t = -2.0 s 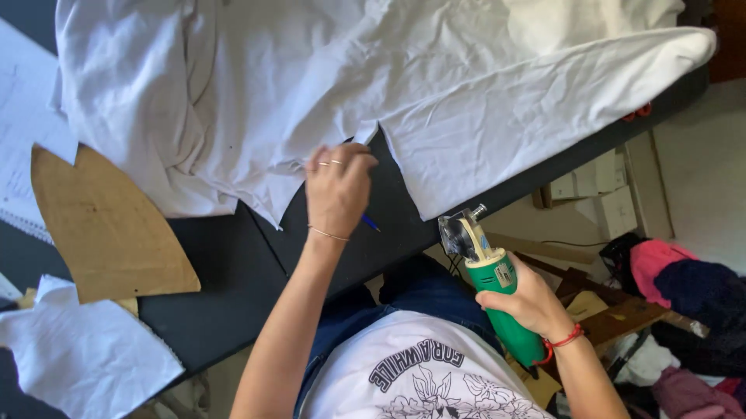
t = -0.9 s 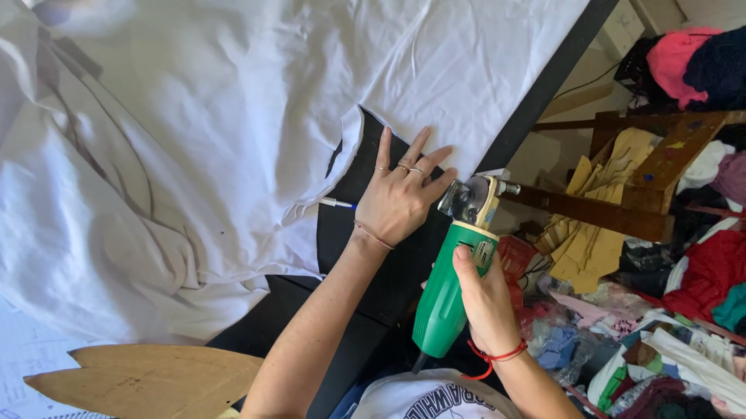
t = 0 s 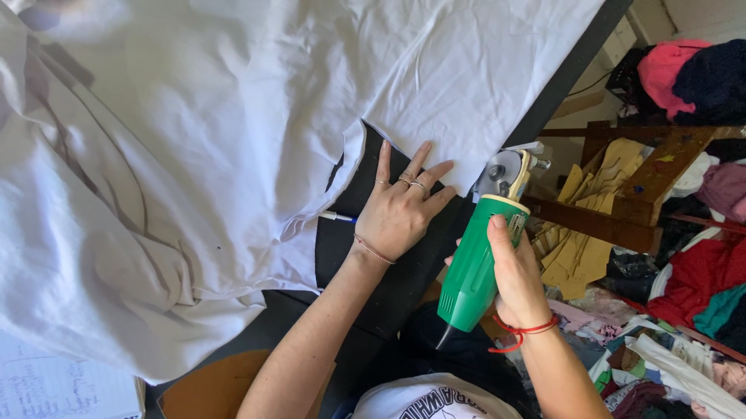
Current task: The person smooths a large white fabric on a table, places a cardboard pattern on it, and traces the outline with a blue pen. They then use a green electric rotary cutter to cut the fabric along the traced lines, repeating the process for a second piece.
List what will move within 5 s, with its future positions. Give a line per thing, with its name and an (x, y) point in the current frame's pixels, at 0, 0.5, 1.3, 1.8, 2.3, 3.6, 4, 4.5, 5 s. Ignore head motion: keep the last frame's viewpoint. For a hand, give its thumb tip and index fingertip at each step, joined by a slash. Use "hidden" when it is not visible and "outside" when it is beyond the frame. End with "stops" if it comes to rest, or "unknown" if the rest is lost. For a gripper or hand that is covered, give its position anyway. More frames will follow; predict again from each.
green electric rotary cutter: (488, 241) (517, 201) (568, 138) (624, 101) (655, 27) (636, 41) (599, 100) (584, 86) (605, 46)
large white fabric: (245, 145) (245, 145) (245, 145) (245, 145) (368, 43) (343, 50) (344, 44) (340, 46) (328, 40)
left hand: (431, 188)/(451, 192) (434, 190)/(450, 191) (432, 190)/(452, 194) (482, 198)/(473, 188) (494, 167)/(499, 157) (501, 92)/(497, 79) (488, 96)/(479, 64) (489, 95)/(477, 64) (517, 116)/(513, 90)
right hand: (494, 213)/(482, 219) (524, 172)/(506, 186) (560, 110)/(548, 133) (606, 88)/(601, 94) (645, 49)/(615, 17) (623, 59)/(602, 37) (578, 95)/(578, 93) (561, 61)/(565, 82) (572, 48)/(576, 43)

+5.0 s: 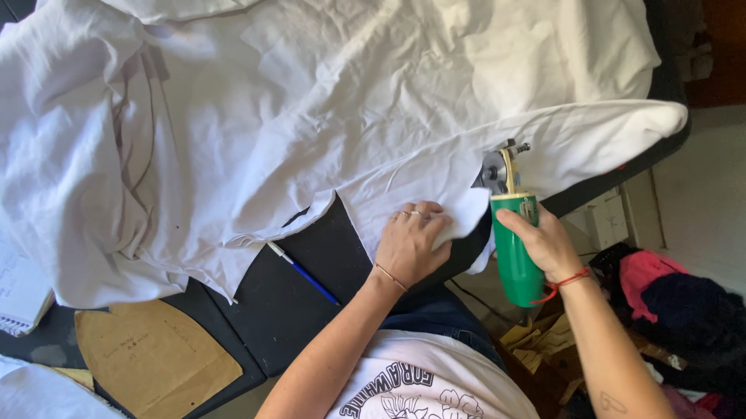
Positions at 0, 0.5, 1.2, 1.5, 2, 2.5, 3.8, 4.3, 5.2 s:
green electric rotary cutter: (514, 223) (545, 182) (510, 156) (518, 158) (541, 168) (560, 221) (505, 273) (509, 271) (507, 265)
left hand: (444, 240)/(447, 220) (440, 246)/(446, 231) (435, 245)/(443, 231) (435, 244)/(432, 239) (426, 187)/(425, 152) (430, 195)/(430, 157) (528, 335)/(482, 290) (533, 335)/(486, 288) (530, 332)/(485, 283)
right hand: (486, 213)/(503, 212) (532, 201)/(530, 176) (502, 180)/(496, 150) (510, 183)/(500, 152) (534, 191)/(527, 164) (559, 235)/(536, 219) (648, 274)/(569, 217) (636, 265)/(573, 211) (594, 283)/(553, 208)

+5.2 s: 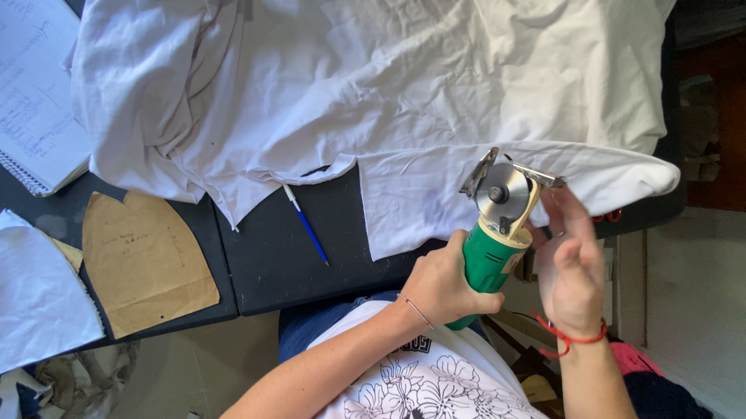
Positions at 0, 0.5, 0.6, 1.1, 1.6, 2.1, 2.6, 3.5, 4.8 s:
green electric rotary cutter: (493, 242) (561, 229) (548, 222) (542, 197) (536, 192) (514, 173) (488, 153) (440, 141) (399, 149)
left hand: (499, 302)/(469, 258) (461, 254)/(465, 224) (446, 242)/(463, 215) (432, 238)/(450, 223) (432, 241)/(448, 226) (439, 237)/(439, 226) (438, 237)/(438, 224) (391, 217)/(389, 189) (389, 223)/(374, 219)
right hand: (565, 246)/(545, 193) (539, 244)/(542, 228) (534, 244)/(545, 217) (540, 223)/(542, 195) (531, 214)/(528, 181) (513, 198)/(510, 167) (494, 176)/(483, 150) (453, 164)/(442, 140) (413, 176)/(400, 143)

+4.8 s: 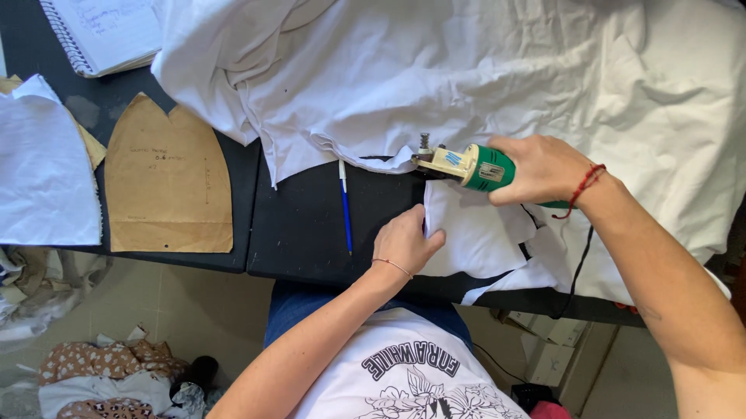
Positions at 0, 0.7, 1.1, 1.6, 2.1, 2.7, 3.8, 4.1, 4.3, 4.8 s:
green electric rotary cutter: (487, 170) (459, 249) (386, 272) (386, 272) (386, 272) (448, 247) (466, 237) stops
white petal-shaped fabric piece: (471, 230) (295, 231) (165, 258) outside outside (18, 165) (25, 161) (18, 160) (3, 158) (23, 164)
left hand: (441, 238)/(424, 227) (252, 287)/(258, 235) (84, 302)/(96, 244) outside outside (49, 241)/(48, 221) (33, 219)/(36, 219) (37, 230)/(28, 221) outside outside/(12, 234)
right hand: (492, 203)/(486, 162) (432, 264)/(482, 258) (366, 243)/(377, 241) outside (212, 186)/(211, 169) (425, 245)/(467, 234) (440, 239)/(474, 242) (441, 238)/(476, 242) (439, 239)/(474, 239) (438, 238)/(469, 240)

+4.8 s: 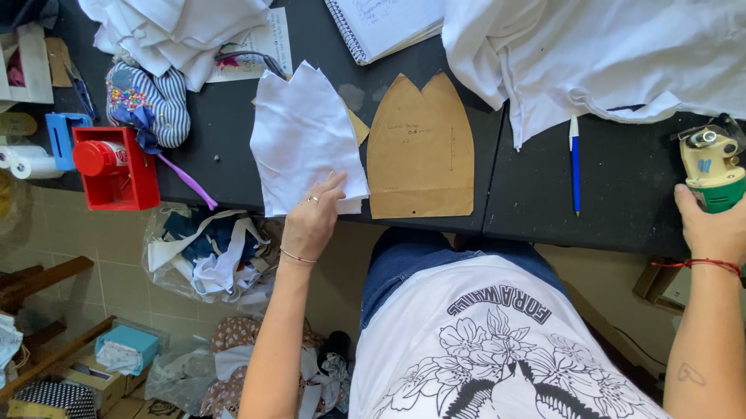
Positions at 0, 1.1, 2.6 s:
green electric rotary cutter: (717, 182) (627, 190) outside
large white fabric: (606, 56) (606, 56) (729, 21)
left hand: (326, 195)/(340, 192) (393, 202)/(383, 206) outside
right hand: (681, 187)/(730, 184) (599, 197)/(656, 179) outside

